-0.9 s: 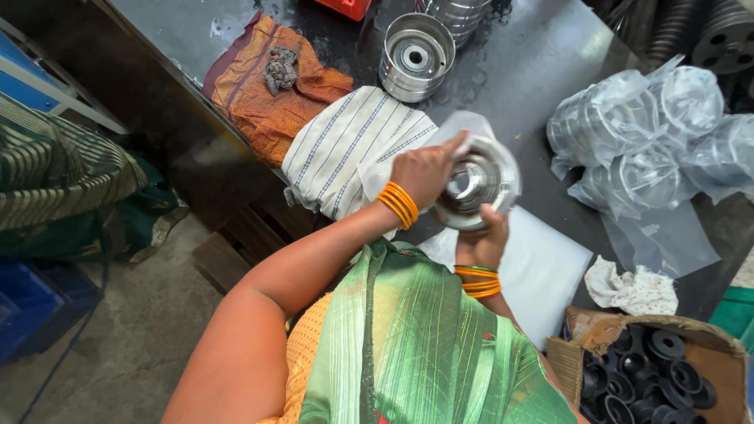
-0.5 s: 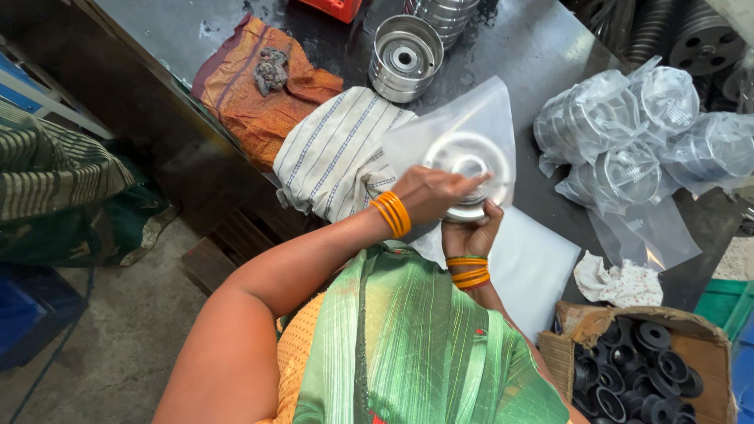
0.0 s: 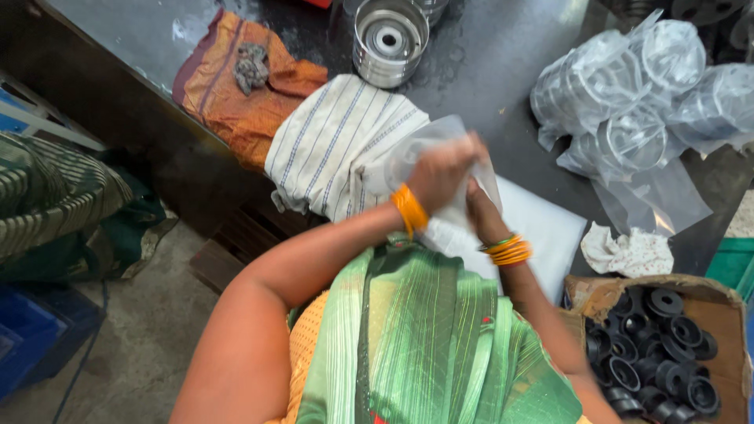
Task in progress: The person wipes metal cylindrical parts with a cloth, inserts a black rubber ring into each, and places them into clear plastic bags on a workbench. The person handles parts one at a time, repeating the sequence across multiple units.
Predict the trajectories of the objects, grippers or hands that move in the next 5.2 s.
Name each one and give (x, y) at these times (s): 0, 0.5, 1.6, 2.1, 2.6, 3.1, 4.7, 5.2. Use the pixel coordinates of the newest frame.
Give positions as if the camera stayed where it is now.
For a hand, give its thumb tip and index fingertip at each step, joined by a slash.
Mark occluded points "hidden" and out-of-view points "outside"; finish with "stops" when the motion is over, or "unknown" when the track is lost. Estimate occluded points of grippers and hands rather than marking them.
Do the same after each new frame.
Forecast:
steel cylindrical part: (431, 177) (447, 169) (425, 174) (418, 169) (413, 175) hidden (586, 154) (631, 112)
clear plastic bag: (431, 172) (447, 163) (431, 169) (425, 163) (420, 160) (451, 121) (590, 155) (626, 115)
black rubber ring: hidden hidden hidden (531, 205) (423, 176) hidden (567, 177) hidden
left hand: (471, 166)/(478, 162) (426, 197)/(436, 197) (390, 153)/(392, 155) (418, 194)/(416, 157) (418, 194)/(417, 162) (464, 186)/(462, 170) (396, 199)/(399, 170) (395, 199)/(396, 177)
right hand: (450, 201)/(450, 191) (436, 180)/(441, 173) (607, 310)/(622, 308) (546, 203)/(541, 195) (423, 161)/(422, 142) (400, 194)/(394, 174) (579, 193)/(603, 181) (603, 158)/(630, 133)

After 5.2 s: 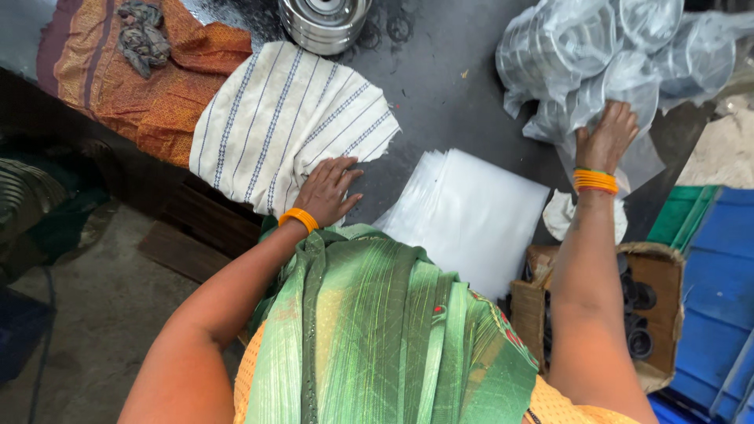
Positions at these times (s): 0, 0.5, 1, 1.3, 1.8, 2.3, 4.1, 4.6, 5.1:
steel cylindrical part: (613, 97) (602, 113) stops
clear plastic bag: (607, 100) (595, 117) stops
steel cylindrical part: (324, 19) (324, 19) (324, 19) (324, 19) (314, 6) (478, 170) (387, 180) (387, 179) (391, 188)
clear plastic bag: (477, 221) (492, 217) (453, 160) (377, 148) (155, 103) (355, 142) (380, 182) (390, 182) (399, 185)
left hand: (359, 197)/(358, 172) (362, 193)/(361, 172) (440, 193)/(431, 186) (350, 144)/(335, 138) (154, 128)/(152, 107) (410, 137)/(412, 113) (362, 214)/(385, 212) (378, 209)/(382, 206) (356, 158)/(357, 157)
right hand: (578, 133)/(608, 107) (462, 221)/(470, 219) (461, 191)/(454, 182) (422, 140)/(424, 140) (343, 56)/(346, 33) (498, 199)/(510, 179) (382, 192)/(379, 173) (586, 275)/(620, 271) (579, 272)/(606, 274)

